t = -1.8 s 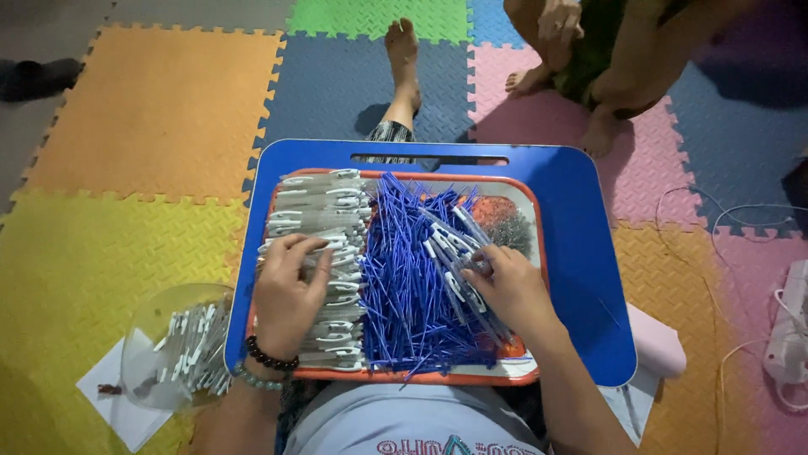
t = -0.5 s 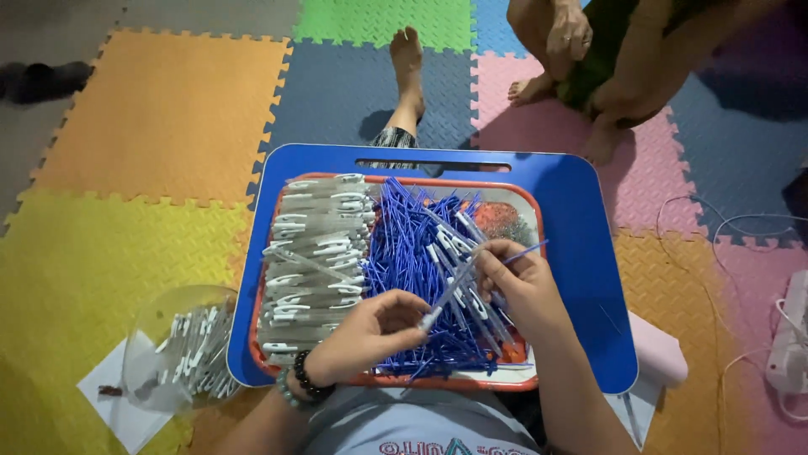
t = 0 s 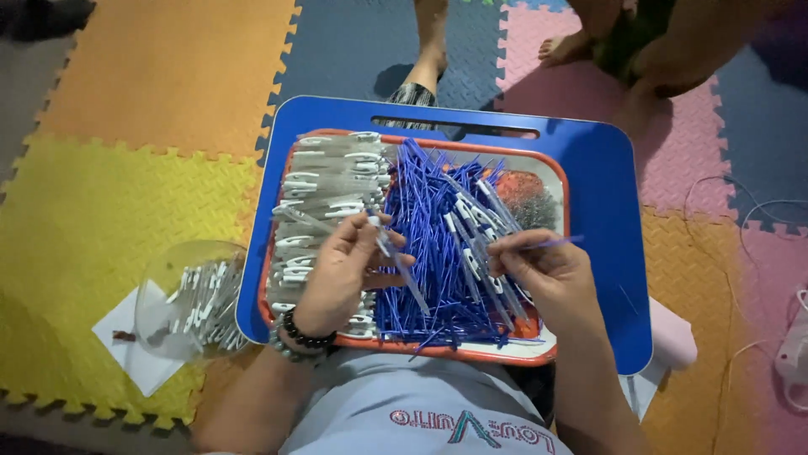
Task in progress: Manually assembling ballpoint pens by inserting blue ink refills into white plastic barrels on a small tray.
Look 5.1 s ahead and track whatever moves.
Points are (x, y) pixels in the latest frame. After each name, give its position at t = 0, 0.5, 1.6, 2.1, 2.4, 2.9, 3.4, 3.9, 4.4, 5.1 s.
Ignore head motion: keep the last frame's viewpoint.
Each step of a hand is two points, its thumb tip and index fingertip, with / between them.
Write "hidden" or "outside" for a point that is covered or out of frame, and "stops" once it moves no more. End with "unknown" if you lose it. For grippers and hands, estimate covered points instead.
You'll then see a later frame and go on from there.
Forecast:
blue ink refill: (543, 244) (469, 255) (469, 304) hidden hidden hidden hidden (443, 262) (448, 252) (456, 237)
clear pen barrel with white clip: (396, 259) (423, 282) (424, 278) (417, 289) (425, 304) (406, 312) (410, 302) (391, 294) (380, 253) (361, 246)
left hand: (371, 224)/(387, 219) (428, 277)/(427, 233) (429, 278)/(421, 233) (428, 285)/(424, 243) (436, 303)/(440, 263) (413, 313)/(426, 273) (419, 283)/(431, 258) (405, 270)/(416, 277) (403, 266)/(410, 250) (368, 246)/(378, 235)
right hand: (501, 254)/(501, 247) (443, 269)/(451, 257) (419, 266)/(423, 272) (441, 257)/(454, 214) (439, 247)/(440, 253) (495, 202)/(482, 206) (444, 242)/(420, 244) (439, 252)/(433, 261) (433, 261)/(422, 261) (474, 231)/(457, 233)

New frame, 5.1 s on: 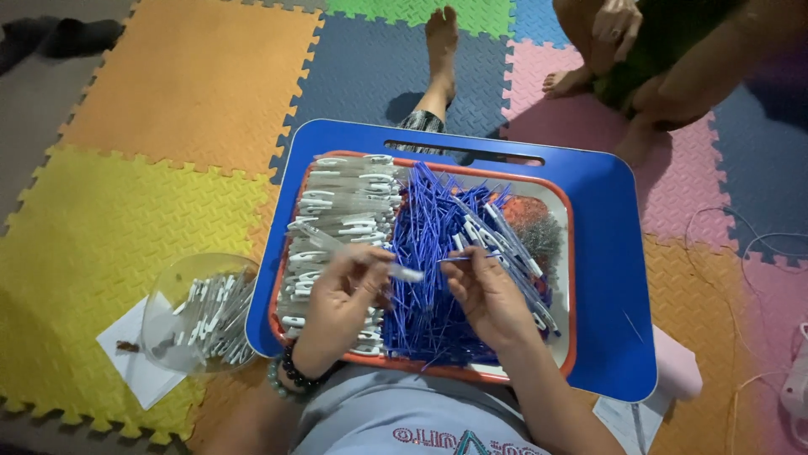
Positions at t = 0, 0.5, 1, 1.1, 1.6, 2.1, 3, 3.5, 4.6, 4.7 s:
blue ink refill: (465, 258) (583, 232) (590, 219) (596, 218) hidden hidden hidden hidden hidden (634, 215)
clear pen barrel with white clip: hidden hidden hidden hidden hidden hidden (419, 275) (357, 264) (423, 304) (423, 303)
left hand: (383, 263)/(392, 253) (327, 258)/(349, 247) (334, 278)/(342, 248) (350, 281)/(346, 246) (359, 288)/(349, 242) (366, 283)/(397, 257) (403, 268)/(416, 253) (348, 254)/(351, 234) (426, 299)/(429, 267) (423, 296)/(426, 263)
right hand: (482, 253)/(466, 254) (585, 222)/(572, 229) (591, 213)/(581, 222) (600, 212)/(584, 219) (540, 262)/(537, 257) (532, 267)/(533, 259) (458, 312)/(453, 296) (501, 277)/(496, 255) (578, 235)/(560, 220) (610, 233)/(578, 225)

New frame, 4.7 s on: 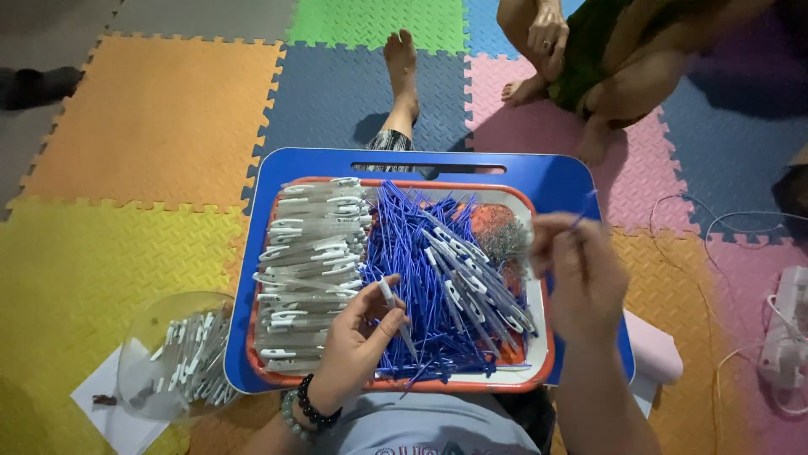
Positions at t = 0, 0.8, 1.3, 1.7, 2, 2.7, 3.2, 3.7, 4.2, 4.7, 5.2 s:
blue ink refill: (582, 212) hidden hidden hidden hidden hidden hidden hidden (472, 282) (474, 277) (473, 274)
clear pen barrel with white clip: (399, 318) (387, 312) (370, 303) (383, 307) (382, 312) (366, 308) (385, 310) (405, 312) (420, 319) (417, 312) (418, 308)
left hand: (398, 312)/(399, 278) (385, 304)/(392, 276) (369, 297)/(365, 261) (382, 304)/(369, 263) (381, 306)/(381, 270) (369, 302)/(372, 264) (345, 278)/(363, 275) (407, 306)/(415, 278) (422, 313)/(426, 281) (420, 308)/(423, 274) (419, 305)/(421, 276)
right hand: (563, 232)/(534, 227) (445, 311)/(432, 310) (472, 283)/(459, 256) (426, 277)/(414, 257) (426, 307)/(420, 306) (449, 311)/(439, 304) (510, 284)/(499, 276) (453, 292)/(447, 283) (440, 297)/(440, 289) (436, 292)/(438, 284) (434, 289)/(439, 279)

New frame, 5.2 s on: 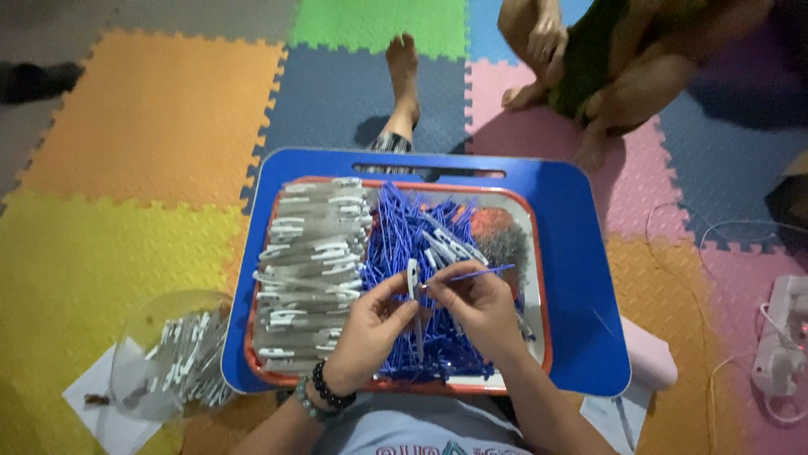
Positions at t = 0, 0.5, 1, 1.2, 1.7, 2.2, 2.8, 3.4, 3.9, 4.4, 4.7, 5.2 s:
blue ink refill: (471, 274) (467, 290) (461, 301) (463, 313) hidden hidden hidden hidden (420, 297) (530, 241) (542, 237) (523, 224)
clear pen barrel with white clip: (415, 308) (414, 310) (416, 313) (417, 313) (399, 315) (405, 340) (388, 342) (391, 351) (371, 353) hidden hidden hidden
left hand: (416, 305)/(419, 276) (415, 305)/(417, 276) (418, 309)/(415, 278) (419, 309)/(413, 279) (400, 309)/(396, 276) (408, 335)/(417, 301) (392, 329)/(402, 296) (395, 324)/(410, 318) (383, 327)/(397, 326) (292, 268)/(290, 251) (291, 271)/(287, 258) (268, 243)/(251, 226)
right hand: (432, 289)/(437, 279) (429, 294)/(434, 287) (423, 301)/(434, 294) (415, 299)/(425, 299) (417, 309)/(432, 245) (426, 272)/(421, 275) (423, 273)/(420, 258) (411, 296)/(407, 307) (433, 283)/(419, 287) (502, 239)/(505, 241) (534, 233)/(532, 236) (524, 238)/(513, 225)

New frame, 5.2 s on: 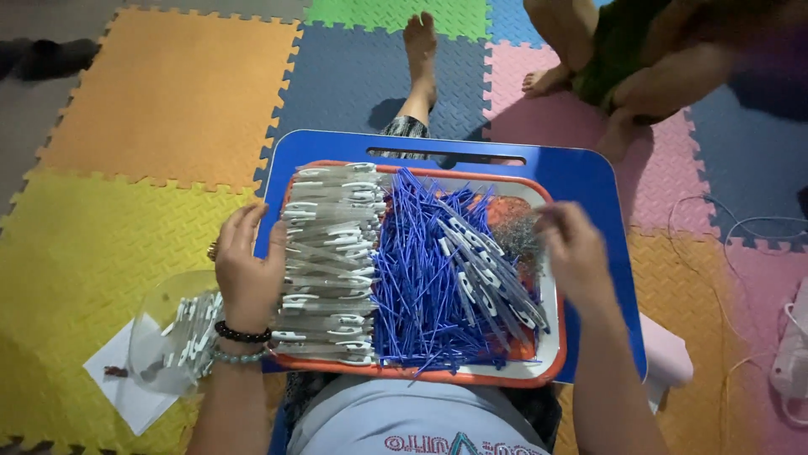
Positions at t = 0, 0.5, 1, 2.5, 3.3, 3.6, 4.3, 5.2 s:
blue ink refill: (545, 212) hidden hidden (495, 282) (479, 294) (482, 302) (484, 282) (492, 273)
clear pen barrel with white clip: hidden hidden (476, 285) (420, 304) (425, 306) (426, 303) (419, 320) (411, 330)
left hand: (283, 225)/(267, 207) (419, 212)/(414, 164) (410, 293)/(451, 264) (419, 297)/(431, 279) (428, 300)/(433, 271) (429, 301)/(431, 274) (426, 321)/(439, 293) (417, 329)/(435, 302)
right hand: (546, 228)/(535, 214) (495, 275)/(499, 266) (465, 296)/(462, 271) (458, 282)/(466, 281) (437, 295)/(446, 286) (435, 292)/(447, 294) (437, 280)/(439, 286) (445, 275)/(442, 279)

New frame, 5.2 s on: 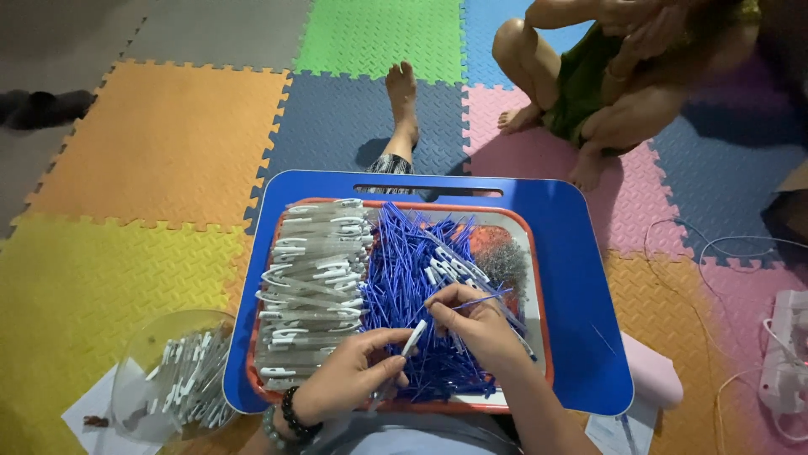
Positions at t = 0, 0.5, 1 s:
blue ink refill: (473, 302) (482, 286) hidden
clear pen barrel with white clip: (398, 361) (376, 370) (389, 376)
left hand: (404, 360)/(421, 333) (385, 358)/(401, 313) (402, 342)/(414, 329)
right hand: (429, 306)/(426, 310) (441, 293)/(442, 284) (425, 310)/(408, 301)

